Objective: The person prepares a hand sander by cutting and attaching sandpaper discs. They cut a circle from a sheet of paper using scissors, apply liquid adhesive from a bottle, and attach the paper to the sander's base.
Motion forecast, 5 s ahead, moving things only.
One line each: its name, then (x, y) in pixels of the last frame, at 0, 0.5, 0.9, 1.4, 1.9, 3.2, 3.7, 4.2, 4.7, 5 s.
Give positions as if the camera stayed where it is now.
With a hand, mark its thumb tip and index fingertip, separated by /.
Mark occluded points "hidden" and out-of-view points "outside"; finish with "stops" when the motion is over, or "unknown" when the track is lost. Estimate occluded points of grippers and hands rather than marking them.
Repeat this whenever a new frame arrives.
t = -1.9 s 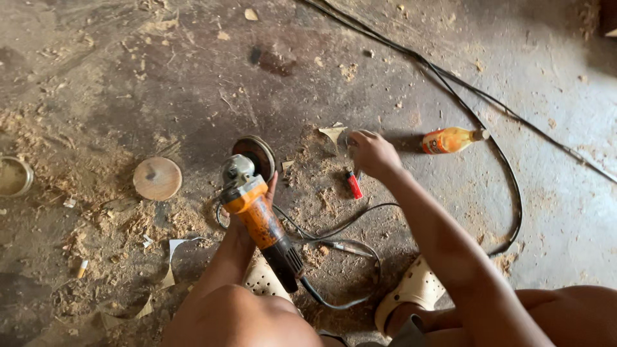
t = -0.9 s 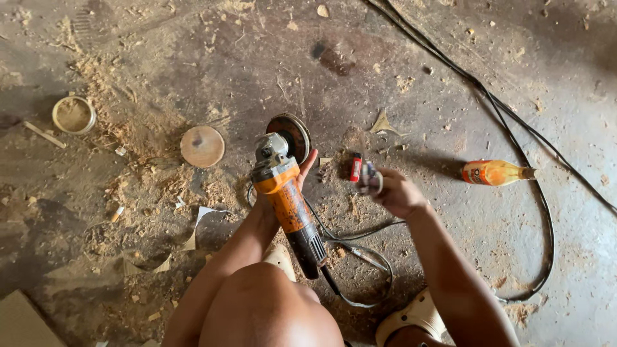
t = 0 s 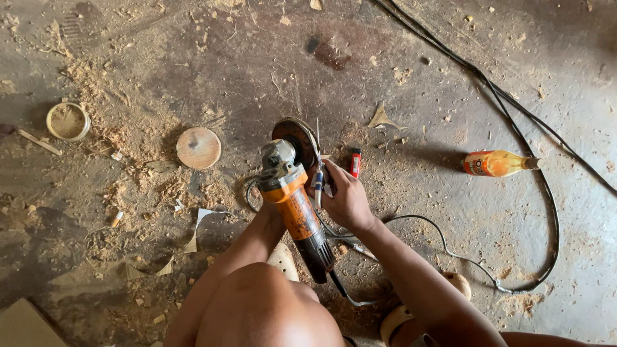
right hand: (310, 188)/(325, 159) (317, 190)/(326, 161) (312, 193)/(328, 160) (314, 191)/(329, 157) (317, 191)/(328, 162) (316, 190)/(339, 158) stops

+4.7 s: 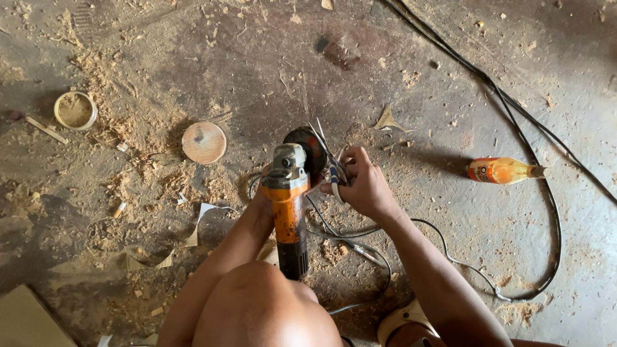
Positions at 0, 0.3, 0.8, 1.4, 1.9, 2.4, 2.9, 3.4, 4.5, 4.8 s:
left hand: (273, 157)/(290, 157) (272, 157)/(289, 157) (272, 158)/(289, 158) (272, 159)/(290, 160) (272, 160)/(290, 161) (271, 162)/(289, 163) (272, 163)/(290, 164) (271, 165)/(289, 166) (267, 169)/(286, 170) (268, 170)/(287, 171)
right hand: (322, 189)/(346, 160) (322, 191)/(343, 162) (321, 191)/(345, 160) (320, 191)/(342, 163) (317, 193)/(339, 164) (316, 194)/(338, 163) (317, 195)/(341, 164) (315, 197)/(341, 163) stops

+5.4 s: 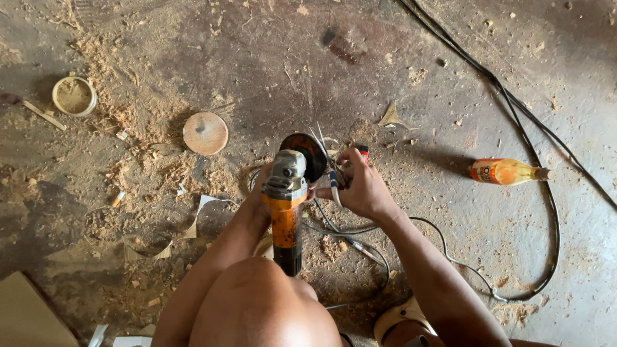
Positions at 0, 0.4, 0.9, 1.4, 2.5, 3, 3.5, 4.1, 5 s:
orange angle grinder with sanding disc: (285, 211) (284, 212) (283, 210) (281, 216) (383, 195) (342, 205) (332, 211) (326, 202) (341, 209)
scissors with blue and white handles: (330, 164) (330, 165) (327, 164) (347, 159) (349, 187) (349, 187) (349, 187) (349, 187) hidden
left hand: (271, 163)/(289, 166) (270, 164)/(289, 167) (271, 165)/(291, 168) (272, 166)/(291, 170) (285, 139)/(288, 92) (344, 142)/(337, 91) (331, 151)/(325, 125) (280, 123)/(285, 110) (288, 147)/(291, 102)
right hand: (317, 196)/(341, 163) (314, 194)/(340, 158) (315, 193)/(341, 158) (343, 180)/(359, 164) (400, 197)/(371, 189) (347, 206)/(323, 201) (333, 212)/(311, 209) (318, 210)/(313, 195) (338, 222)/(321, 198)

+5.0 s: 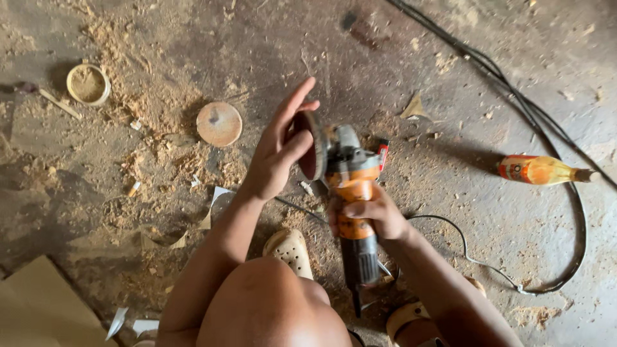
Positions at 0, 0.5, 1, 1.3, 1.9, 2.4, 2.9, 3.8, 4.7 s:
orange angle grinder with sanding disc: (353, 200) (371, 219) (372, 223) (371, 223) (370, 222) (370, 216) (370, 219) (370, 224) (371, 201)
left hand: (296, 134)/(301, 83) (325, 188)/(313, 117) (333, 204)/(313, 123) (330, 201)/(313, 124) (330, 216)/(307, 126) (332, 232)/(330, 154) (339, 230)/(331, 172) (324, 228)/(317, 189) (247, 111)/(275, 60)
right hand: (349, 214)/(332, 186) (367, 242)/(345, 204) (373, 247)/(344, 210) (372, 246)/(344, 212) (361, 247)/(345, 217) (361, 247)/(348, 219) (363, 250)/(347, 216) (359, 254)/(346, 223) (354, 225)/(346, 192)

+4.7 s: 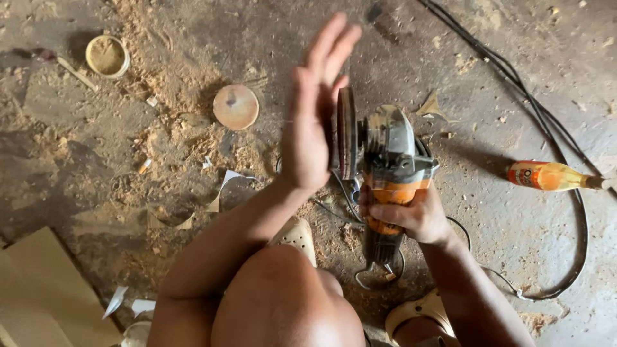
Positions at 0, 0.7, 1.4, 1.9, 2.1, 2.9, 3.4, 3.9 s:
orange angle grinder with sanding disc: (389, 191) (360, 186) (314, 144) (281, 139) (282, 137) (285, 144) stops
scissors with blue and white handles: hidden hidden (362, 178) (405, 175) (428, 167) (432, 151) (486, 185) (598, 183)
red lighter: (399, 150) (399, 150) (399, 150) (399, 150) (399, 150) (399, 150) (396, 166) (367, 167)
thin metal tool: hidden (384, 256) (384, 256) (384, 256) (384, 256) (376, 247) (399, 163) (381, 166)
left hand: (290, 82)/(321, 29) (309, 109)/(340, 96) (316, 189)/(310, 173) (292, 174)/(270, 158) (291, 176)/(274, 161) (371, 230)/(367, 237) (398, 168)/(388, 160) (364, 174)/(359, 176)
right hand: (377, 214)/(371, 180) (347, 205)/(348, 180) (357, 177)/(370, 160) (406, 183)/(410, 178) (422, 179)/(421, 179) (428, 163)/(425, 170) (467, 183)/(479, 204) (576, 173)/(573, 181)

